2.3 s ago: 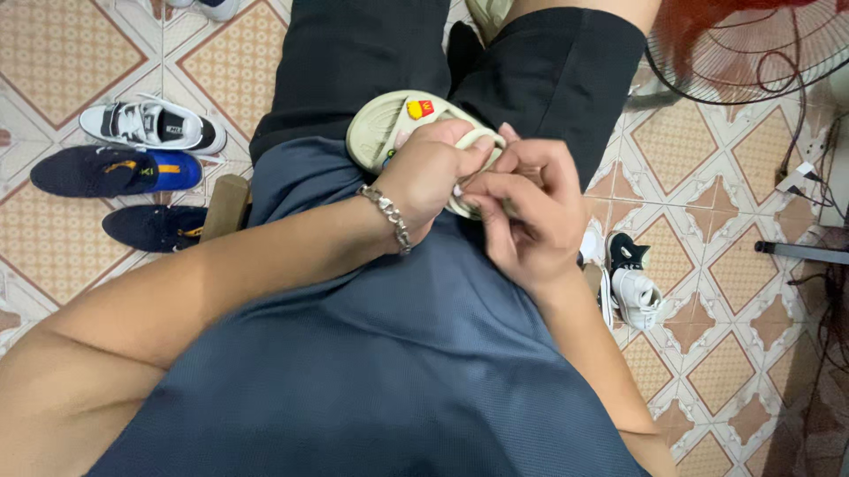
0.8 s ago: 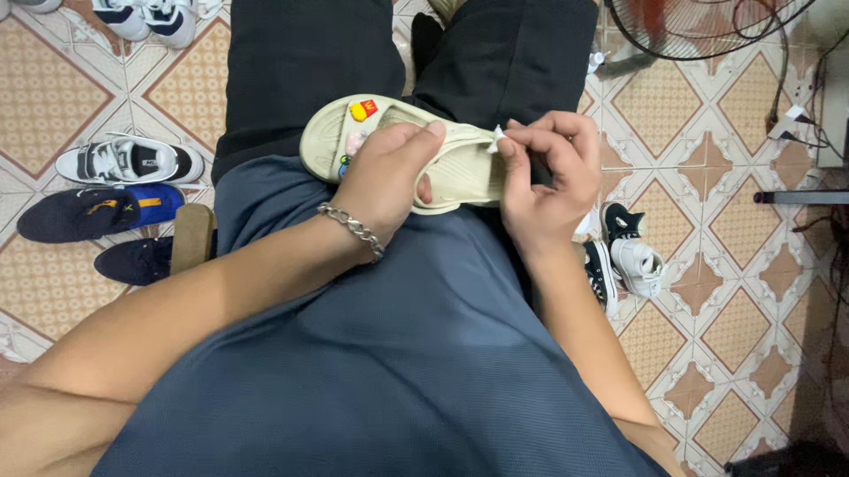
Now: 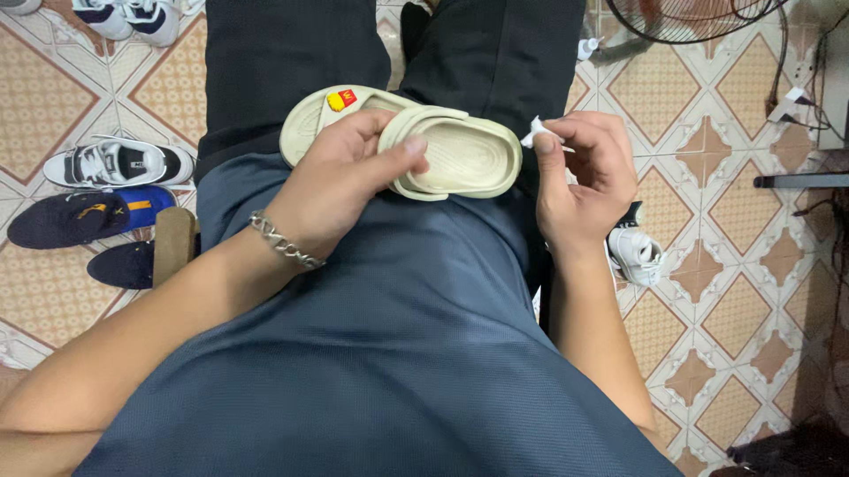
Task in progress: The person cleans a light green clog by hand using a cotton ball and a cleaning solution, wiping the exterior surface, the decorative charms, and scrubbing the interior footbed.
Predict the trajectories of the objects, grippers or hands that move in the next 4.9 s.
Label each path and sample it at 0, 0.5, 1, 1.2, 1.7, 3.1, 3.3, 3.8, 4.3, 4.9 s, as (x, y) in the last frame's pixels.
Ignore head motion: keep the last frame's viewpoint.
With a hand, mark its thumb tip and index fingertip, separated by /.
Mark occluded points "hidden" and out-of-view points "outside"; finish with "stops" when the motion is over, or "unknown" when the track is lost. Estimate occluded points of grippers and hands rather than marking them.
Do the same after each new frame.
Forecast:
light green clog with charms: (401, 142) (398, 152) (404, 123) (403, 124) (403, 122) (414, 123) (409, 118) stops
white cotton ball: (536, 131) (498, 184) (479, 145) (453, 185) hidden (441, 195) (439, 192) (461, 163) hidden hidden
left hand: (416, 141)/(428, 137) (412, 214)/(422, 182) (442, 197)/(435, 165) (446, 212)/(436, 175) (450, 213)/(448, 170) (444, 203)/(451, 174) (443, 199)/(446, 163) (447, 202)/(452, 170) (448, 200)/(451, 168) (443, 195)/(423, 147)
right hand: (542, 131)/(552, 127) (501, 186)/(508, 179) (484, 140)/(490, 132) (457, 184)/(466, 179) (464, 160)/(467, 161) (450, 184)/(457, 177) (453, 185)/(462, 178) (466, 150)/(468, 145) (460, 160)/(461, 158) (449, 152)/(450, 140)

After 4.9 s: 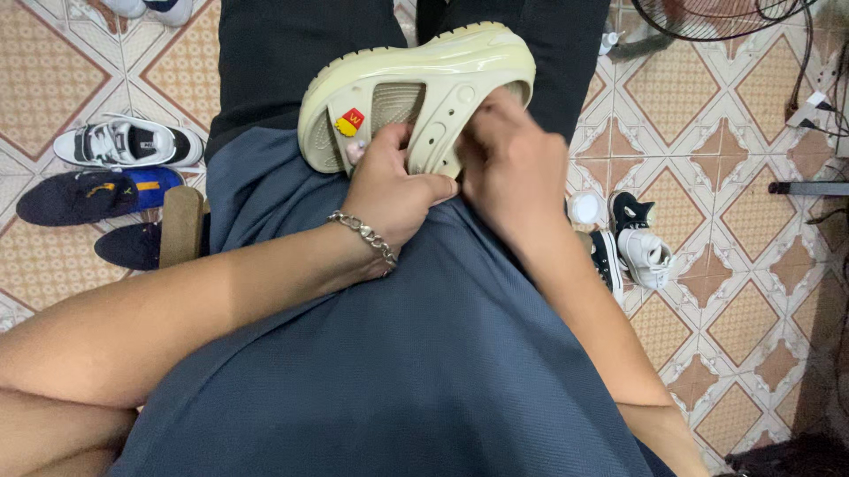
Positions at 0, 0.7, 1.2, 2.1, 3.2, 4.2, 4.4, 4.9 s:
light green clog with charms: (417, 97) (414, 96) (418, 93) (406, 88) (386, 73) (385, 68) (378, 74) (386, 77)
white cotton ball: hidden (495, 116) (524, 101) (579, 71) (439, 55) hidden hidden hidden
left hand: (451, 183)/(432, 134) (451, 177)/(425, 133) (453, 175)/(425, 130) (429, 129)/(401, 79) (388, 119)/(379, 29) (388, 123)/(375, 33) (383, 126)/(373, 34) (387, 131)/(375, 33)
right hand: (460, 138)/(461, 125) (506, 112)/(507, 113) (474, 132)/(477, 127) (584, 70)/(596, 69) (438, 44)/(469, 48) (456, 28)/(463, 23) (455, 43)/(464, 38) (453, 47)/(461, 52)

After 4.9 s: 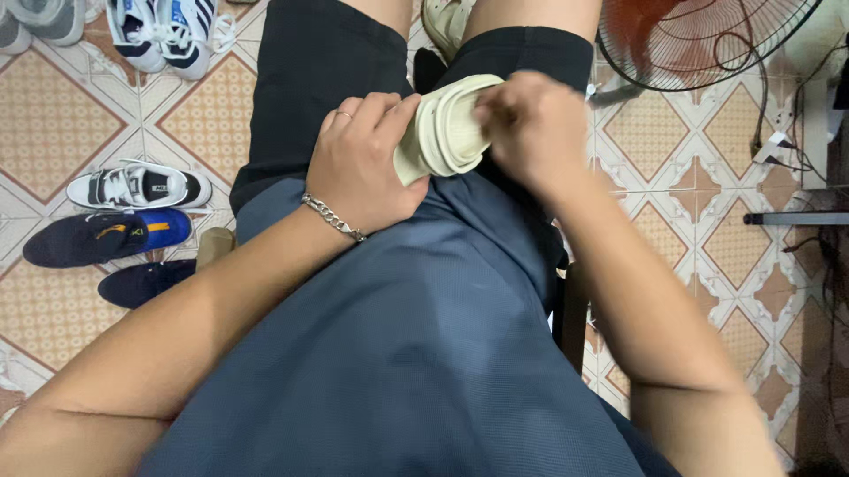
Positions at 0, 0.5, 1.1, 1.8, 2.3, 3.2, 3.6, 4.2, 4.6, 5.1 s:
light green clog with charms: (424, 131) (423, 139) (432, 139) (439, 139) (438, 139) (441, 130) (435, 124) (440, 142) (461, 133) (457, 117)
white cotton ball: hidden hidden hidden hidden hidden (514, 155) (495, 167) (529, 154) (541, 140) hidden
left hand: (423, 175)/(418, 97) (423, 178)/(422, 103) (420, 187)/(426, 109) (416, 179)/(435, 114) (413, 168)/(434, 113) (448, 189)/(416, 136) (469, 143)/(414, 142) (411, 123)/(420, 144) (443, 155)/(465, 149) (456, 164)/(447, 92)
right hand: (478, 105)/(485, 109) (471, 118)/(479, 122) (484, 134)/(493, 134) (503, 143)/(505, 149) (481, 164)/(495, 167) (519, 156)/(523, 157) (500, 165)/(506, 165) (536, 146)/(545, 144) (545, 139)/(549, 141) (519, 160)/(511, 159)

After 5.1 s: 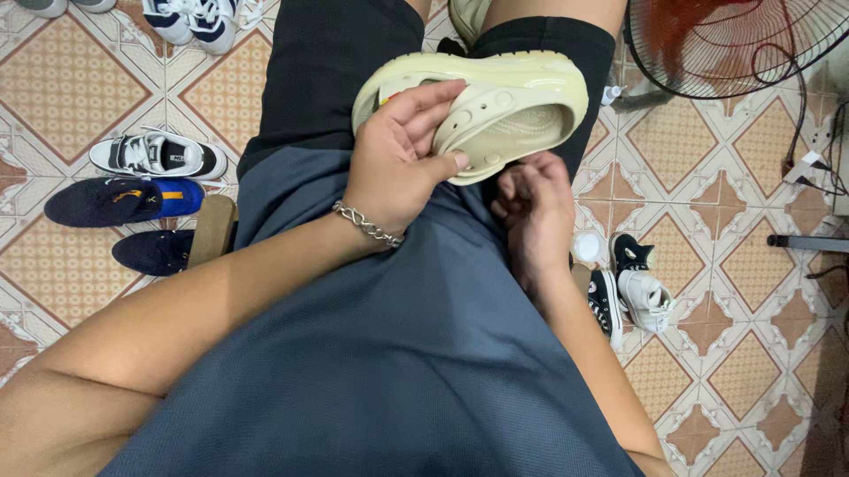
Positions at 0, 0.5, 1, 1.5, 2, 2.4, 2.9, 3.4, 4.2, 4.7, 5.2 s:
light green clog with charms: (467, 111) (496, 118) (502, 124) (498, 99) (496, 95) (495, 93) (494, 95) (502, 108) (504, 109) (505, 114) (492, 114)
white cotton ball: hidden hidden hidden (539, 166) (524, 154) (530, 156) (492, 151) (504, 147) (520, 152) (516, 153) (574, 134)
left hand: (462, 160)/(459, 84) (457, 166)/(456, 134) (452, 163)/(465, 126) (466, 129)/(477, 110) (473, 122)/(475, 103) (474, 134)/(476, 110) (487, 128)/(490, 114) (481, 152)/(490, 124) (483, 157)/(492, 126) (490, 144)/(496, 122) (425, 185)/(411, 92)
right hand: (530, 162)/(522, 160) (493, 161)/(479, 171) (500, 174)/(496, 164) (560, 134)/(526, 146) (524, 153)/(536, 151) (540, 149)/(543, 149) (504, 155)/(509, 153) (516, 145)/(524, 140) (526, 147)/(528, 143) (533, 147)/(535, 152) (581, 135)/(590, 126)

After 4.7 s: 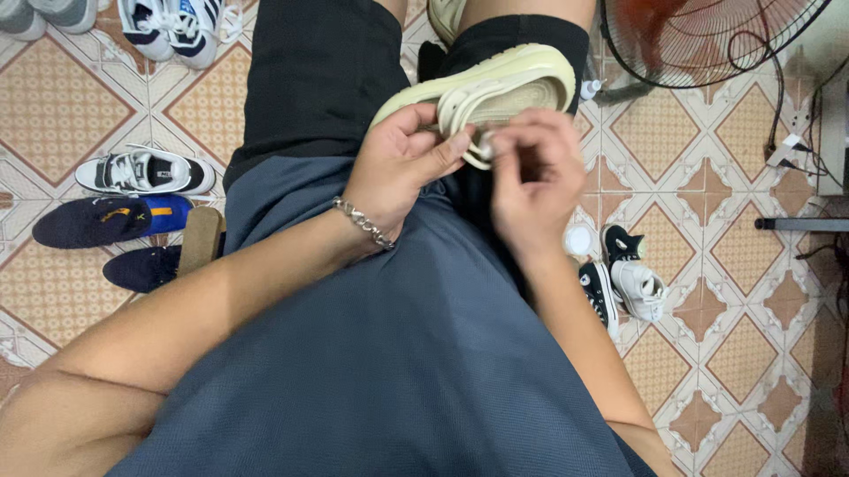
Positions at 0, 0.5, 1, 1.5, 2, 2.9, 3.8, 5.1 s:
light green clog with charms: (471, 106) (459, 107) (421, 113) (397, 112) (399, 114) (404, 123) stops
white cotton ball: (486, 143) (540, 122) (538, 127) (475, 135) (417, 142) (406, 172) (453, 170) (409, 163)
left hand: (458, 136)/(464, 115) (400, 181)/(378, 90) (406, 180)/(368, 86) (391, 178)/(339, 98) (395, 190)/(342, 112) stops
right hand: (501, 137)/(503, 141) (547, 122)/(554, 113) (546, 125)/(553, 123) (420, 156)/(412, 149) (434, 139)/(428, 139) (413, 173)/(410, 168) (463, 167)/(461, 165) (415, 165)/(415, 160)

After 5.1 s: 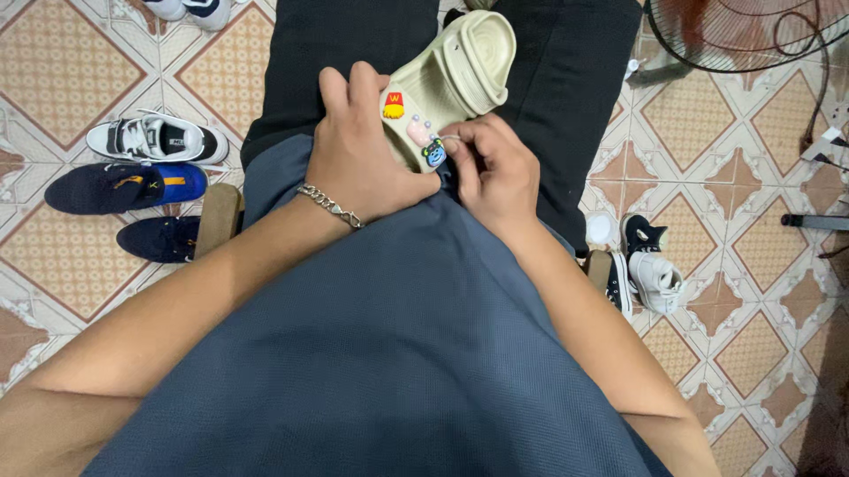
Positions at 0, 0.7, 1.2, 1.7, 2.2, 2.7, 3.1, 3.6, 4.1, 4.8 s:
light green clog with charms: (438, 91) (444, 95) (462, 107) (475, 112) (496, 95) (504, 97) (503, 99) (497, 94) stops
white cotton ball: (442, 138) (451, 136) (529, 149) (563, 167) (538, 177) (531, 181) (526, 184) (520, 173) (513, 162) (506, 174)
left hand: (428, 166)/(380, 80) (426, 168)/(388, 77) (407, 109)/(416, 79) (479, 90)/(492, 111) (545, 86)/(461, 78) (551, 108)/(455, 71) (527, 114)/(465, 69) (526, 107)/(460, 65) (522, 114)/(458, 69) (513, 114)/(456, 70)
right hand: (448, 140)/(448, 135) (458, 139)/(458, 132) (534, 156)/(527, 151) (570, 172)/(563, 165) (544, 188)/(554, 178) (527, 177)/(526, 163) (535, 188)/(538, 182) (518, 173)/(521, 163) (513, 160)/(528, 162) (511, 180)/(516, 180)

